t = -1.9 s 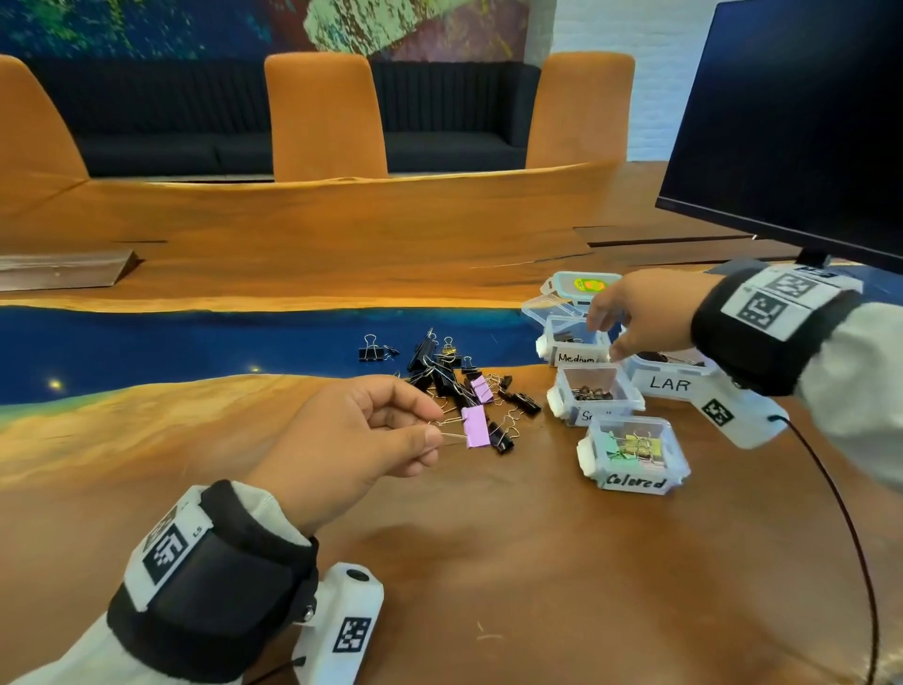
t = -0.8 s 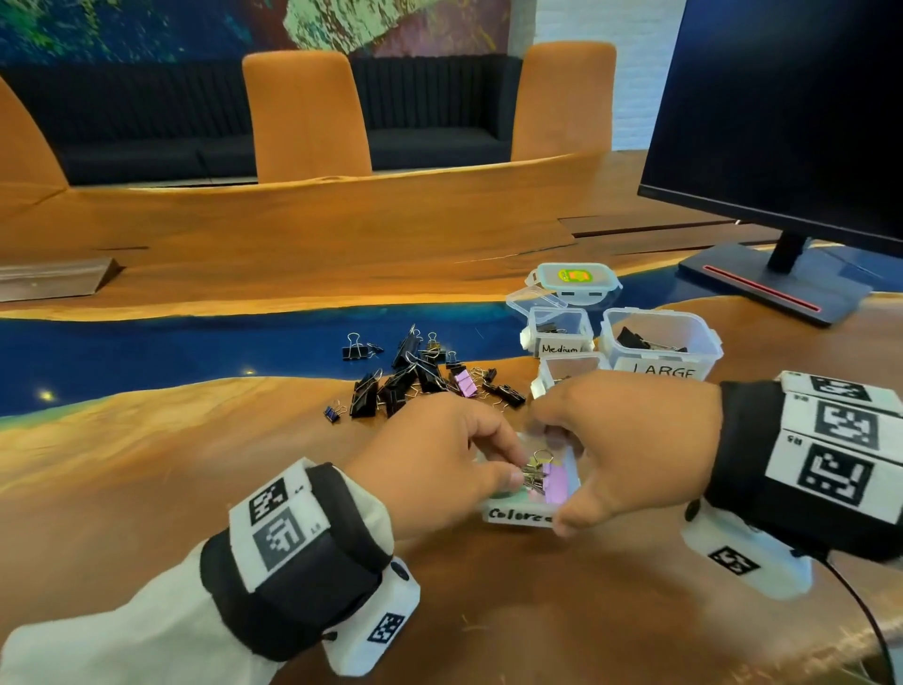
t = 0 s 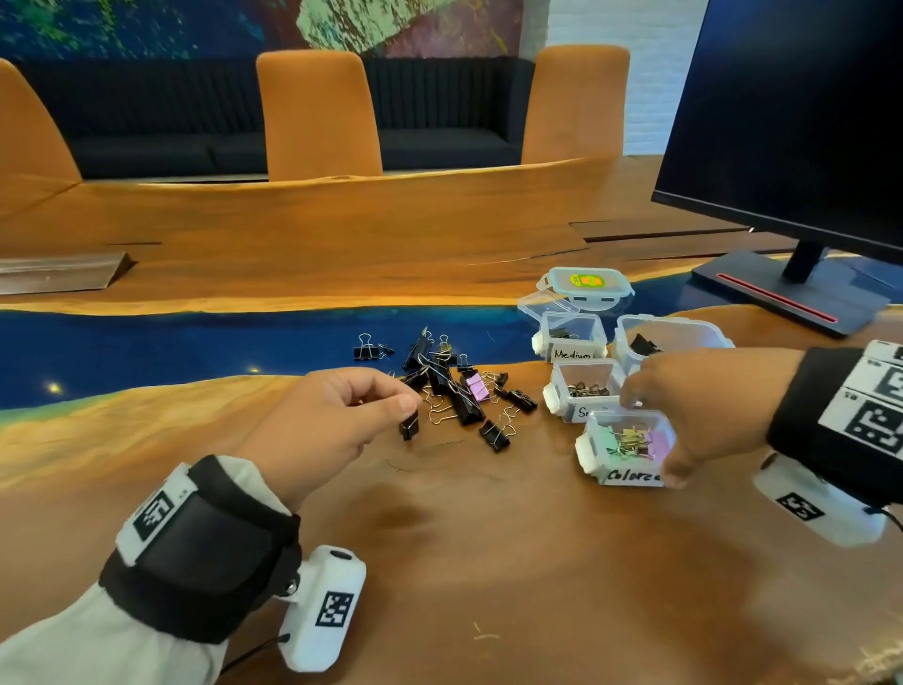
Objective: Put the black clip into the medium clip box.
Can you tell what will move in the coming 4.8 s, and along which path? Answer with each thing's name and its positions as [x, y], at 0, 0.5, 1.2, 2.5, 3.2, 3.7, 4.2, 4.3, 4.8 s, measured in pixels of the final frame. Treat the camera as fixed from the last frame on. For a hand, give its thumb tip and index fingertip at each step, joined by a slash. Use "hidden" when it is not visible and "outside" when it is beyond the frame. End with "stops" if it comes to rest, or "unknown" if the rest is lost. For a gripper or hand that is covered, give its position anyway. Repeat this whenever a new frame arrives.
clear box labeled Colored: [628, 451] [621, 449] [604, 444] stops
medium black binder clip: [494, 435] [494, 435] [427, 441] [443, 448] [427, 437] [401, 426] [401, 427] [401, 427] [391, 421]
clear box labeled Medium: [571, 339] [571, 339] [571, 339] [571, 339] [570, 339] [569, 339] [566, 338] [567, 338] [545, 307]
left hand: [411, 394]/[419, 402] [402, 413]/[417, 415] [422, 449]/[441, 411] [412, 439]/[411, 426] [411, 425]/[424, 417] [395, 411]/[411, 398] [392, 410]/[411, 390] [392, 409]/[411, 389] [388, 414]/[398, 369]
right hand: [649, 482]/[614, 403] [483, 411]/[495, 408] [445, 433]/[435, 428] [438, 418]/[440, 434] [479, 343]/[486, 341] [571, 342]/[564, 305] [586, 354]/[574, 307] [588, 353]/[577, 308] [567, 335]/[544, 278]

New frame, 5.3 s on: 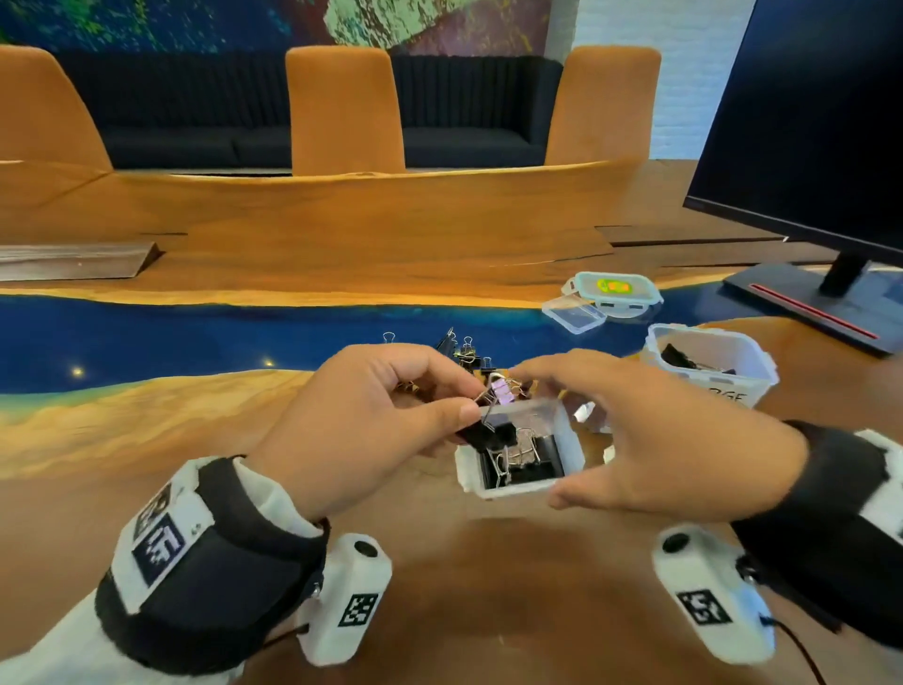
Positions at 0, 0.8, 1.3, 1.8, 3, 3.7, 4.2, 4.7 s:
clear box labeled Medium: [519, 451] [552, 411] [585, 351] hidden [582, 353] stops
medium black binder clip: [545, 409] [545, 409] [545, 409] [545, 409] [490, 451] [499, 458] [501, 448] [457, 410]
left hand: [475, 407]/[482, 394] [466, 406]/[479, 408] [424, 411]/[432, 411] [419, 394]/[425, 402] [479, 466]/[502, 455] [491, 474]/[503, 468] [486, 477]/[499, 470] [440, 445]/[438, 420]
right hand: [544, 506]/[505, 366] [580, 453]/[535, 375] [607, 360]/[589, 318] [509, 405]/[547, 388] [509, 456]/[504, 447] [488, 493]/[500, 457] [511, 463]/[514, 447] [594, 343]/[581, 306]

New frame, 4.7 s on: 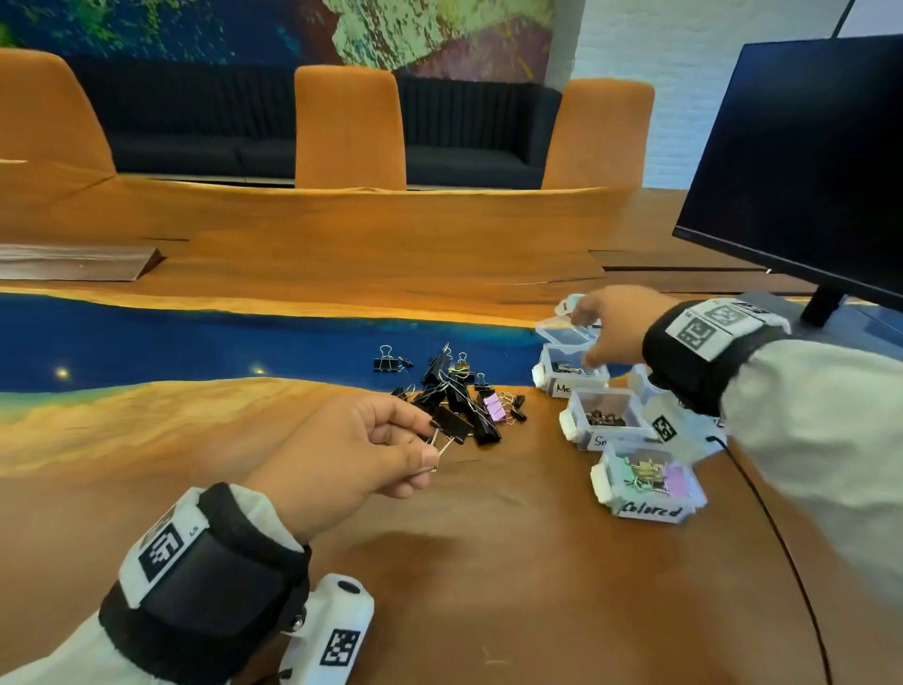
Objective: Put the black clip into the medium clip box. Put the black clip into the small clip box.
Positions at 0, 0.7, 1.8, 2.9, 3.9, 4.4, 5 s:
clear box labeled Medium: [571, 370] [564, 367] [484, 444] [535, 370] [541, 369] stops
medium black binder clip: [451, 422] [446, 412] [476, 403] hidden hidden hidden hidden
left hand: [434, 456]/[433, 431] [421, 448]/[421, 433] [444, 431]/[447, 418] [452, 419]/[438, 398] [380, 386]/[391, 392] [417, 414]/[430, 415] [458, 451]/[469, 439]
right hand: [584, 362]/[573, 326] [587, 373]/[556, 336] [499, 488]/[464, 358] [561, 401]/[525, 341] [508, 415]/[513, 396] [505, 364]/[490, 360] [462, 438]/[465, 411]

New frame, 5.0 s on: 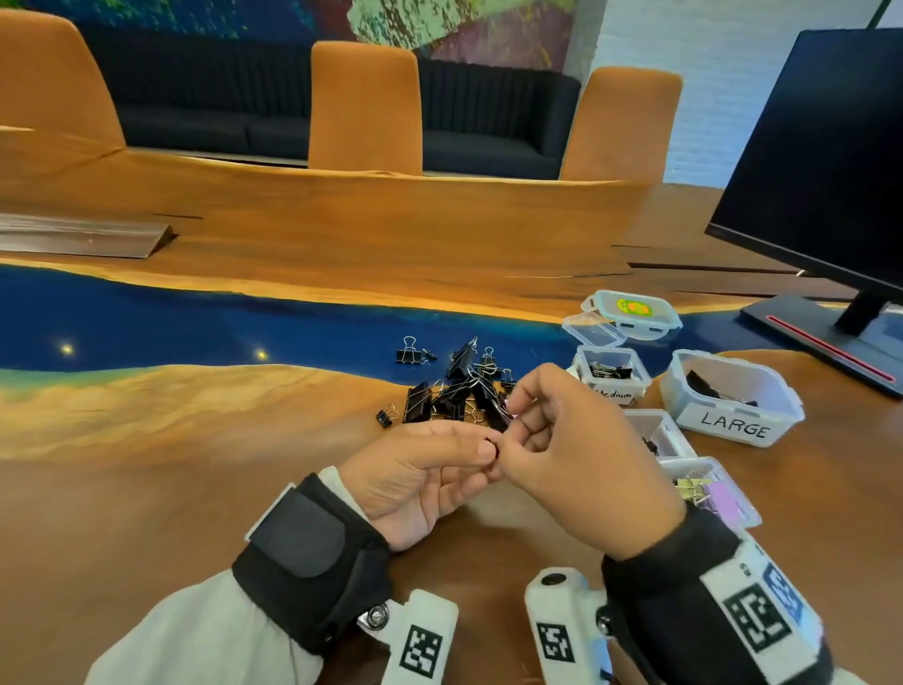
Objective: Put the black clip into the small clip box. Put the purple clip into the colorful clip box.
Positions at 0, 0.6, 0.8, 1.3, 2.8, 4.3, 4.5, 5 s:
small black binder clip: hidden [492, 445] [492, 436] [483, 428] hidden hidden hidden hidden
clear box labeled Small: [655, 434] [655, 434] [655, 434] [655, 434] [622, 445] [652, 422] stops
purple binder clip: [517, 406] [517, 406] [517, 406] [517, 406] [517, 406] [517, 406] [517, 410] [483, 390]
left hand: [497, 455]/[506, 442] [487, 444]/[502, 438] [486, 432]/[480, 434] [483, 427]/[497, 431] [482, 430]/[479, 419] [404, 347]/[406, 370] [401, 351]/[400, 371] [462, 407]/[488, 377]
right hand: [501, 441]/[507, 414] [512, 436]/[517, 421] [510, 432]/[514, 414] [493, 425]/[488, 435] [593, 463]/[594, 410] [527, 397]/[523, 381] [520, 399]/[530, 393] [500, 363]/[483, 367]

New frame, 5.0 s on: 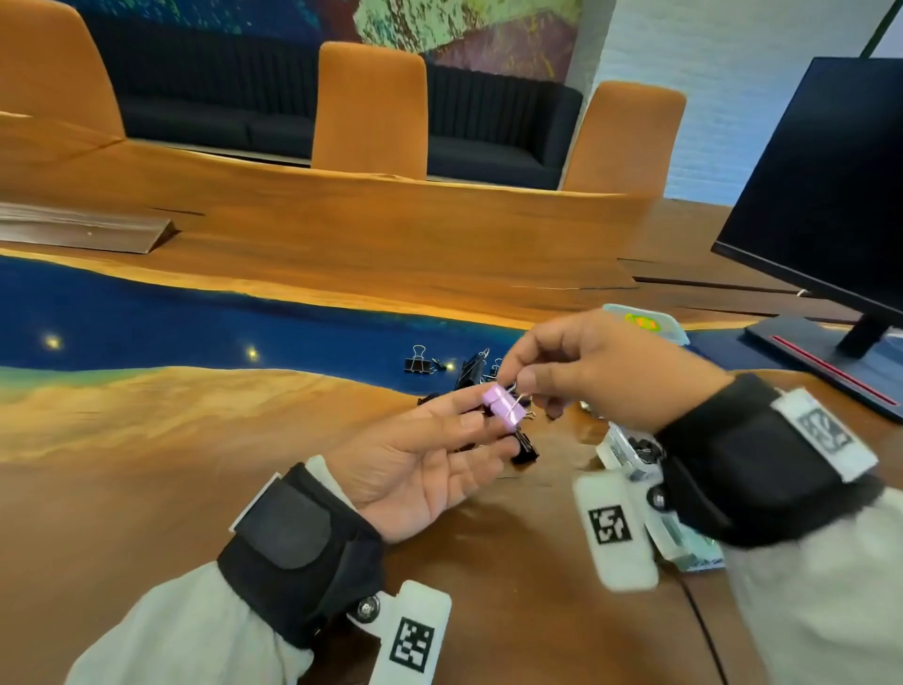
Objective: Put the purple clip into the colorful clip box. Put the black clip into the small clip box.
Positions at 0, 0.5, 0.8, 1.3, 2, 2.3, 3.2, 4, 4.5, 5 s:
purple binder clip: [741, 524] [741, 524] [741, 524] [741, 524] [741, 524] [741, 524] [653, 597] [711, 548] [734, 530] [734, 530]
clear box labeled Colored: [691, 545] [691, 545] [691, 545] [691, 545] [691, 545] [691, 545] [607, 597] [668, 545] [694, 526] [694, 526]
purple binder clip: [504, 407] [487, 437] [482, 429] [502, 436] [516, 457] [500, 441] [572, 583] [647, 526] [676, 506] [676, 506]
small black binder clip: [394, 427] [394, 427] [394, 427] [394, 427] [394, 427] [394, 427] [394, 427] [396, 429] [397, 431] [460, 439]
left hand: [484, 424]/[507, 392] [492, 434]/[489, 424] [486, 424]/[488, 414] [487, 432]/[498, 417] [511, 447]/[504, 444] [489, 423]/[503, 426] [592, 554]/[582, 538] [530, 471]/[518, 476] [400, 434]/[403, 397] [473, 497]/[474, 494]
right hand: [522, 379]/[505, 383] [504, 426]/[504, 421] [506, 417]/[503, 416] [508, 431]/[491, 429] [525, 443]/[530, 458] [673, 465]/[667, 423] [621, 657]/[601, 505] [702, 601]/[694, 528] [697, 500]/[678, 442] [645, 511]/[630, 461]

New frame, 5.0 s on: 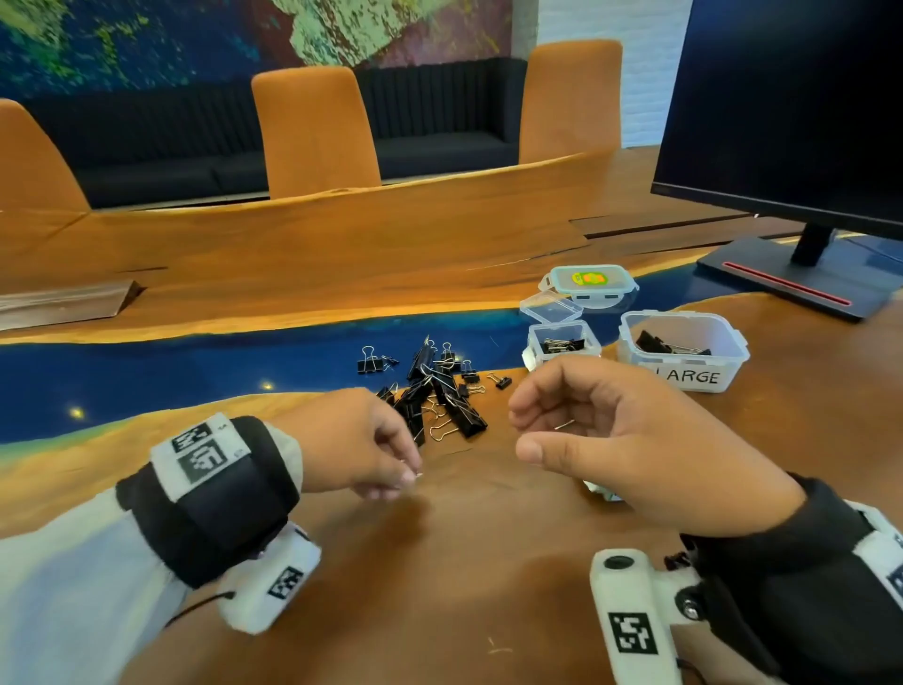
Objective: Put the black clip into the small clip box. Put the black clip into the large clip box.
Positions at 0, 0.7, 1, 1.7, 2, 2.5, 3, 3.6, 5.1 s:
clear box labeled Small: [582, 393] [582, 393] [582, 393] [582, 393] [584, 397] [586, 402] [531, 401] [589, 390] [560, 396]
small black binder clip: [388, 425] [492, 412] [499, 407] [474, 422] [451, 403] [427, 390] [448, 373] hidden hidden
large black binder clip: [422, 360] [422, 360] [422, 360] [422, 360] [422, 360] [422, 360] [422, 360] [422, 360] [453, 340]
left hand: [413, 475]/[415, 472] [482, 423]/[481, 425] [472, 425]/[487, 433] [480, 438]/[489, 415] [455, 417]/[449, 412] [436, 407]/[431, 386] [465, 385]/[454, 370] [414, 371]/[412, 370] [423, 354]/[424, 339]
right hand: [521, 453]/[514, 412] [499, 420]/[509, 421] [510, 417]/[516, 416] [498, 427]/[490, 427] [509, 405]/[485, 412] [613, 401]/[567, 368] [554, 422]/[511, 354] [602, 408]/[566, 355] [464, 324]/[441, 314]

